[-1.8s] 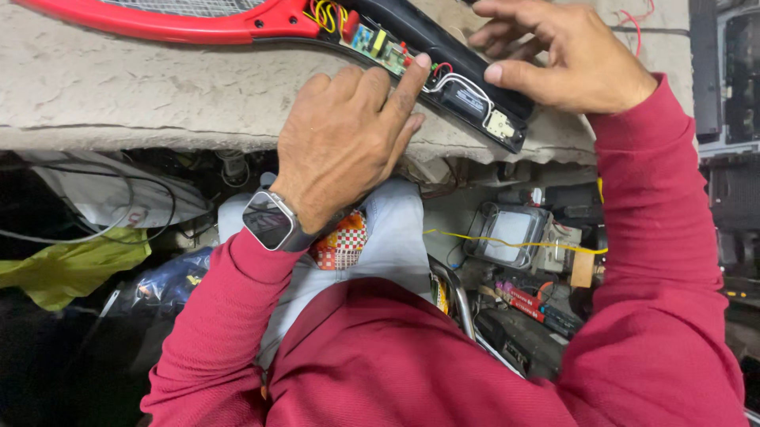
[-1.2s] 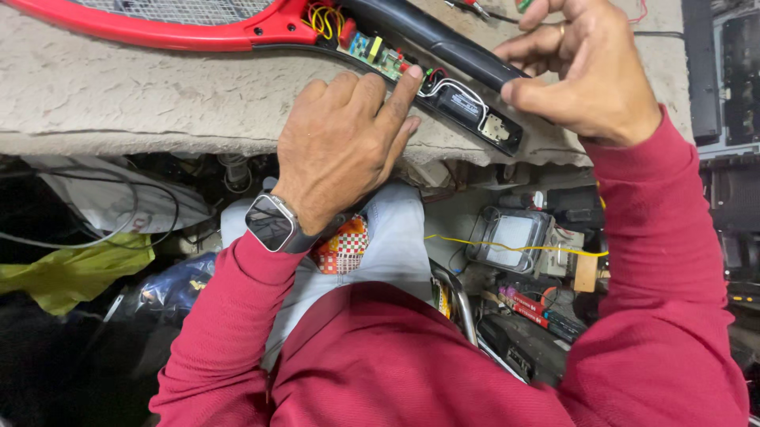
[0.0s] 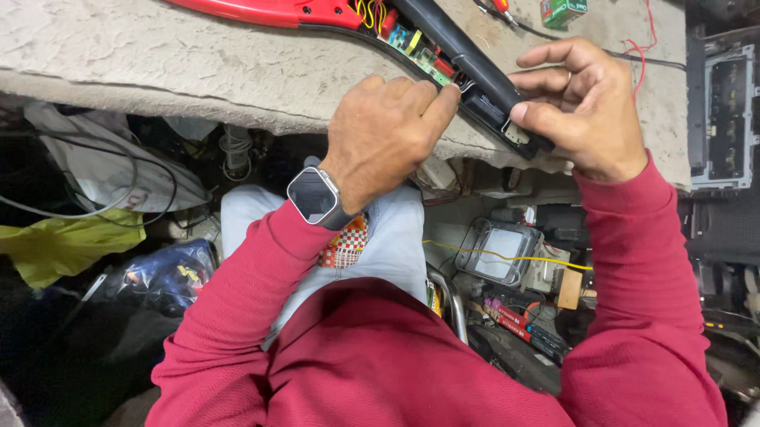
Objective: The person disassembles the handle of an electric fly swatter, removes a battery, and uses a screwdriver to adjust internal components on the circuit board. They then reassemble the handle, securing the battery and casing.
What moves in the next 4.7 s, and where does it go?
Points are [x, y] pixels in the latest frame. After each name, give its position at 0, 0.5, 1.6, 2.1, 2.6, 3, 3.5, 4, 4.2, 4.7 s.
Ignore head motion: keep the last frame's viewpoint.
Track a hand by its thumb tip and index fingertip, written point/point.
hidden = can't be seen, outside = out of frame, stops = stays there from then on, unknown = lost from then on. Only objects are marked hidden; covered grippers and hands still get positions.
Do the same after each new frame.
red electric fly swatter: [344, 15] [343, 6] [331, 19] outside outside outside outside [252, 10] [259, 16] [271, 3]
black plastic handle cover: [457, 47] [451, 36] [437, 59] [426, 51] [424, 61] [449, 88] [434, 92] [431, 132] [431, 136] [437, 130]
right hand: [521, 108]/[527, 60] [497, 111]/[515, 75] [482, 128]/[506, 87] [485, 124]/[500, 92] [484, 132]/[499, 96] [501, 150]/[524, 113] [494, 169]/[513, 129] [478, 225]/[503, 187] [474, 225]/[503, 190] [483, 196]/[486, 125]

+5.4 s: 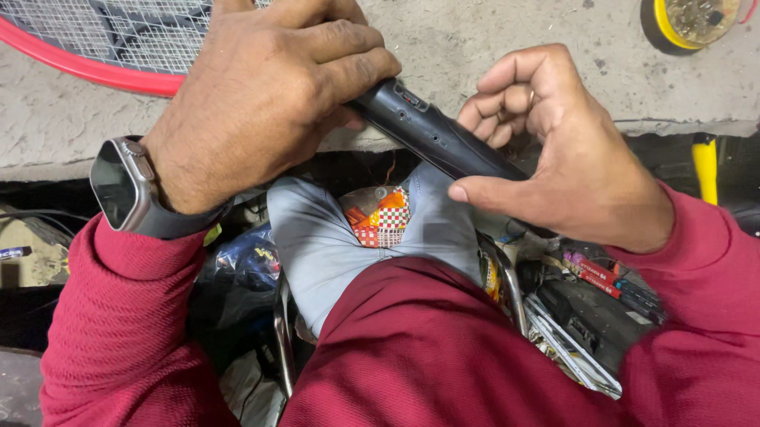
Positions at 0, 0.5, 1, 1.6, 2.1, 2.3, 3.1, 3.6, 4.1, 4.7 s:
red electric fly swatter: [178, 42] [184, 40] [188, 40] [186, 52] [195, 34] [205, 42] [371, 107] [304, 61] [301, 55] [302, 53]
black plastic handle cover: [422, 125] [427, 130] [418, 127] [415, 138] [416, 128] [425, 129] [435, 103] [459, 79] [439, 77] [447, 80]
left hand: [357, 132]/[381, 70] [355, 134]/[390, 71] [372, 141]/[390, 66] [361, 144]/[379, 79] [380, 150]/[390, 85] [381, 146]/[399, 80] [342, 145]/[349, 37] [419, 149]/[403, 138] [453, 135]/[440, 125] [450, 129]/[440, 124]
right hand: [454, 191]/[480, 74] [492, 183]/[497, 100] [469, 211]/[478, 139] [462, 210]/[476, 156] [479, 203]/[497, 163] [487, 199]/[508, 158] [512, 182]/[552, 129] [526, 167]/[556, 115] [516, 167]/[545, 123] [518, 169]/[545, 126]

